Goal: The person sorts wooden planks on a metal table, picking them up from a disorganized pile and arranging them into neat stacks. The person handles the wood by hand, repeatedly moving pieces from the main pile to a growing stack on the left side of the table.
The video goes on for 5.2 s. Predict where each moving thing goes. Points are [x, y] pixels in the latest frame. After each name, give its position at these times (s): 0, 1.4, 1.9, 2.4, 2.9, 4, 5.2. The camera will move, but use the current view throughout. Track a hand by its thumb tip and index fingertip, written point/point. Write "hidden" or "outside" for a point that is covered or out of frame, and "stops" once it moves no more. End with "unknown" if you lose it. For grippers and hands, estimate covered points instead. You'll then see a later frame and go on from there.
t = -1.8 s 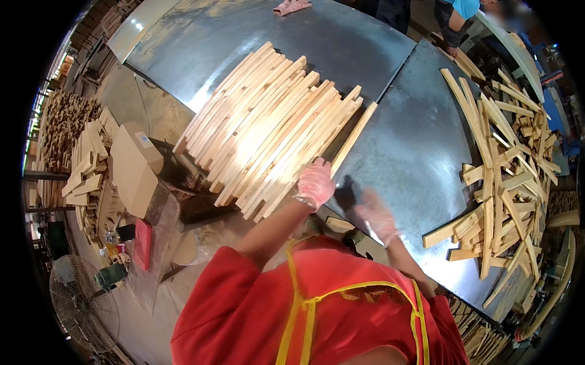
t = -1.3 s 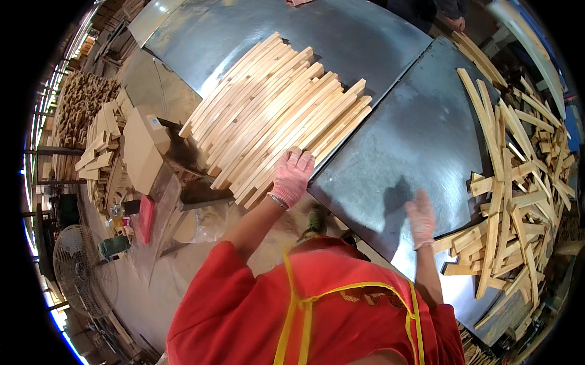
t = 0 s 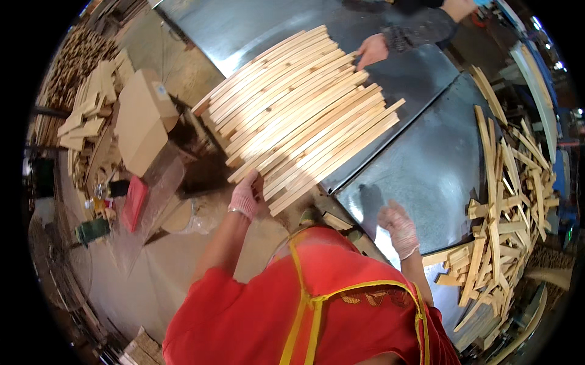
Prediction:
row of curved wooden planks: [297, 119] [468, 101] stops
curved wooden plank: hidden [495, 240] [468, 229] [427, 205] [450, 197] [434, 202] [447, 214]
curved wooden plank: hidden [495, 247] [458, 237] [432, 233] [436, 218] [436, 200] [441, 216]
flat wooden plank: hidden hidden hidden [464, 274] [464, 274] [464, 274] [458, 306]
left hand: [253, 170]/[257, 177] [390, 260]/[393, 241] [431, 246]/[431, 232] [380, 224]/[380, 215] [403, 220]/[402, 210] [395, 215]/[384, 197] [390, 223]/[404, 206]
right hand: [392, 213]/[390, 203] [484, 259]/[495, 242] [459, 214]/[452, 209] [402, 243]/[399, 234] [401, 237]/[408, 222] [407, 211]/[399, 214] [461, 305]/[466, 306]

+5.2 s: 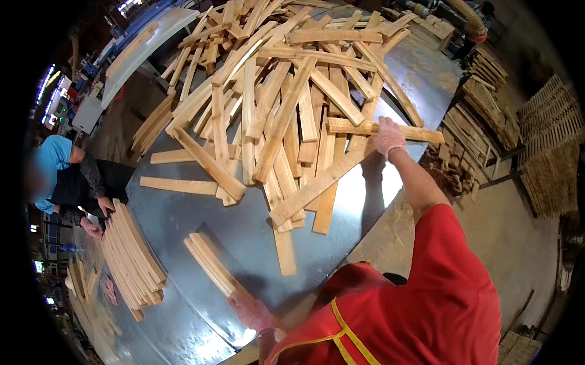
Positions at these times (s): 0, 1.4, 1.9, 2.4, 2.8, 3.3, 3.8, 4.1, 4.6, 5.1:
curved wooden plank: [218, 274] [216, 309] stops
curved wooden plank: [227, 271] [222, 305] stops
flat wooden plank: [384, 130] [265, 30] hidden hidden hidden hidden hidden hidden hidden hidden
curved wooden plank: [320, 183] [320, 183] [288, 210] [233, 281] [223, 292] [227, 303] stops
curved wooden plank: [283, 239] [283, 239] [283, 239] [283, 239] [283, 239] [280, 213] [279, 217] [273, 287] [222, 315] [225, 311]
curved wooden plank: [285, 119] [285, 119] [285, 119] [285, 119] [285, 119] [285, 119] [285, 119] [260, 238] [245, 212] [228, 288]
left hand: [255, 304]/[236, 294] [280, 311]/[261, 301] [308, 280]/[288, 268] [250, 298]/[235, 290] [252, 322]/[227, 319] [301, 254]/[272, 239] [293, 241]/[274, 226] [302, 317]/[288, 298] [263, 322]/[241, 321] [261, 318]/[239, 318]
right hand: [378, 134]/[381, 121] [308, 64]/[300, 50] [322, 214]/[309, 195] [312, 242]/[303, 222] [341, 199]/[340, 180] [319, 120]/[329, 99] [306, 214]/[298, 208] [278, 199]/[262, 193] [290, 239]/[299, 232] [266, 293]/[255, 283]

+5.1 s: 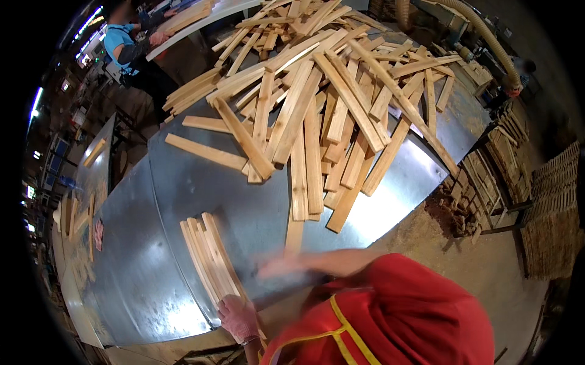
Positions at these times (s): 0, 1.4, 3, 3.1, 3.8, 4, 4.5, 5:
curved wooden plank: [227, 265] [231, 278] hidden hidden hidden hidden hidden hidden
curved wooden plank: [299, 169] [283, 240] [231, 267] [231, 267] [233, 254] [232, 257] [185, 285] [192, 283]
curved wooden plank: hidden [262, 191] [250, 260] [249, 258] [242, 257] [242, 256] [192, 283] [199, 280]
curved wooden plank: hidden [306, 207] [306, 207] [306, 207] [306, 207] [307, 212] [322, 198] [273, 255]
left hand: [249, 303]/[226, 298] [298, 305]/[293, 293] [274, 315]/[259, 304] [275, 313]/[261, 302] [277, 302]/[253, 294] [270, 297]/[254, 291] [217, 319]/[200, 314] [224, 317]/[207, 312]
right hand: [264, 277]/[255, 265] [292, 262]/[286, 254] [263, 275]/[274, 272] [262, 277]/[273, 273] [297, 240]/[290, 220] [300, 226]/[293, 206] [335, 224]/[323, 201] [289, 277]/[277, 259]

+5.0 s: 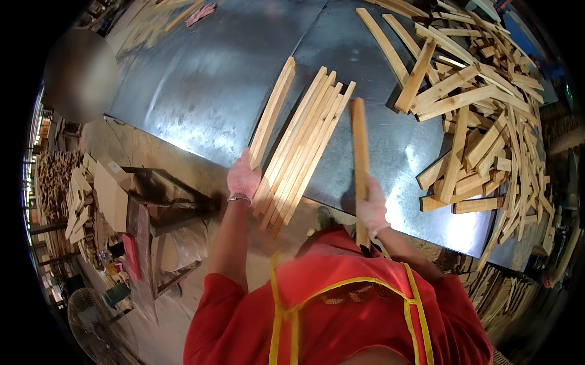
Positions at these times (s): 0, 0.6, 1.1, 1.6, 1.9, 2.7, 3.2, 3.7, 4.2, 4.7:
curved wooden plank: [361, 169] [369, 117] [320, 153] [320, 153] [320, 153] hidden hidden hidden hidden hidden
curved wooden plank: [455, 153] [455, 153] [455, 153] [446, 164] [359, 132] [411, 133] [394, 154] [362, 154] [367, 163] [330, 153]
curved wooden plank: hidden hidden hidden [459, 172] [465, 155] [433, 144] [427, 159] [382, 145] [389, 165] [363, 151]
pair of curved wooden planks: hidden hidden hidden hidden hidden [523, 173] [510, 179] [421, 164] [412, 174] [390, 159]
left hand: [257, 167]/[246, 149] [351, 189]/[345, 158] [403, 215]/[404, 203] [401, 204]/[397, 193] [343, 187]/[339, 176] [389, 185]/[390, 156] [378, 215]/[372, 184] [363, 206]/[349, 183] [359, 223]/[345, 189] [337, 199]/[331, 172]
right hand: [360, 198]/[366, 176] [354, 211]/[345, 185] [489, 158]/[495, 158] [419, 215]/[413, 201] [426, 196]/[433, 185] [501, 194]/[513, 192] [474, 216]/[482, 203] [358, 224]/[360, 208] [343, 239]/[342, 238] [495, 228]/[497, 229]

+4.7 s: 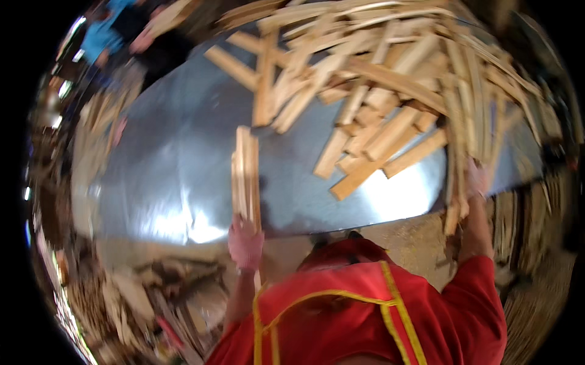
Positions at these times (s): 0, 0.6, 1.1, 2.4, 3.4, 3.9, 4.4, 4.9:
curved wooden plank: [236, 196] [214, 191] [197, 208] hidden hidden hidden hidden hidden
curved wooden plank: [241, 187] [208, 189] [187, 211] hidden hidden hidden hidden hidden
pair of curved wooden planks: [250, 187] [204, 186] [180, 215] [172, 190] hidden hidden hidden hidden
pair of curved wooden planks: [457, 160] [398, 175] [202, 218] [181, 188] hidden hidden hidden hidden
curved wooden plank: [265, 75] hidden hidden [273, 63] [153, 177] hidden hidden hidden
pair of curved wooden planks: hidden hidden hidden [480, 128] [258, 160] [179, 205] [188, 197] [188, 199]
left hand: [258, 231]/[238, 213] [229, 218]/[206, 204] [201, 217]/[185, 207] [278, 118]/[253, 99] [169, 228]/[169, 212] [177, 243]/[178, 233] [204, 205]/[194, 187] [315, 136]/[304, 111]
right hand: [466, 159]/[473, 157] [389, 183]/[392, 174] [222, 230]/[231, 205] [464, 137]/[479, 144] [263, 183]/[268, 164] [187, 244]/[190, 226] [397, 150]/[412, 146] [418, 156]/[427, 147]

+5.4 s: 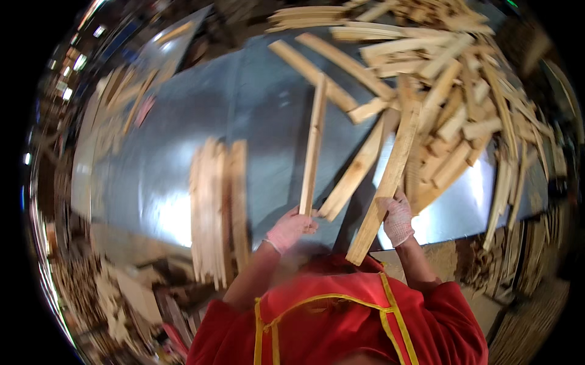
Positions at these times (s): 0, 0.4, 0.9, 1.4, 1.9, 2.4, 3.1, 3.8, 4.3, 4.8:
curved wooden plank: [388, 182] [291, 194] [260, 194] [258, 195] [251, 193] [274, 197] [255, 207] [247, 206] [234, 208] hidden
curved wooden plank: [313, 151] [276, 196] [246, 198] [244, 189] [238, 192] [272, 195] [253, 205] [241, 208] [223, 210] hidden
curved wooden plank: hidden hidden [437, 57] [439, 56] [383, 152] [280, 194] [260, 200] [253, 205] [239, 209] hidden
wide curved wooden plank: hidden hidden hidden hidden hidden [195, 221] [203, 216] [179, 213] [200, 201] [239, 181]
left hand: [309, 219]/[312, 205] [282, 267]/[273, 252] [247, 261]/[240, 253] [269, 238]/[244, 219] [266, 234]/[257, 233] [245, 263]/[245, 250] [212, 273]/[207, 273] [169, 269]/[172, 265] [195, 252]/[199, 255] [231, 247]/[231, 246]
right hand: [382, 201]/[383, 185] [285, 222]/[287, 207] [262, 228]/[264, 215] [422, 42]/[424, 40] [372, 150]/[382, 126] [267, 199]/[283, 166] [250, 208]/[262, 176] [249, 223]/[257, 202] [240, 231]/[240, 208] [356, 227]/[359, 212]

